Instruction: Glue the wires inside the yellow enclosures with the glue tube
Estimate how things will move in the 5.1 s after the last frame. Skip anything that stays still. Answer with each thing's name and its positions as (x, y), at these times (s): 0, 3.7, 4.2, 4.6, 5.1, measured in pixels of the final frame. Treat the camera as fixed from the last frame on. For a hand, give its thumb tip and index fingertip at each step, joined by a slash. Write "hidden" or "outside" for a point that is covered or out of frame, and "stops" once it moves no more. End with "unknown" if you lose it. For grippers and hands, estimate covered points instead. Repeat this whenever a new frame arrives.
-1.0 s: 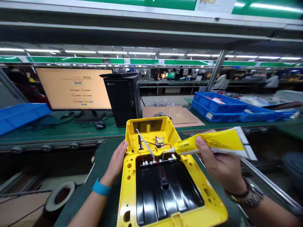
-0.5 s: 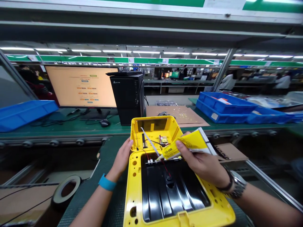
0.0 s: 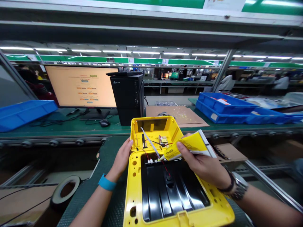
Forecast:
yellow glue tube: (189, 146) hidden hidden (179, 131) (179, 131)
left hand: (133, 140)/(138, 137) outside outside outside outside

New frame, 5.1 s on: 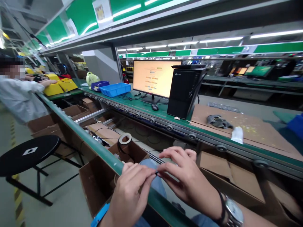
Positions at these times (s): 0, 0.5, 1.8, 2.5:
small black adhesive piece: (156, 173) (150, 160) (166, 174) (166, 183)
left hand: (151, 174)/(158, 174) (151, 160)/(148, 152) (162, 175)/(166, 179) (162, 182)/(167, 188)
right hand: (162, 170)/(159, 172) (172, 173)/(165, 166) (171, 176)/(172, 152) (172, 180)/(169, 152)

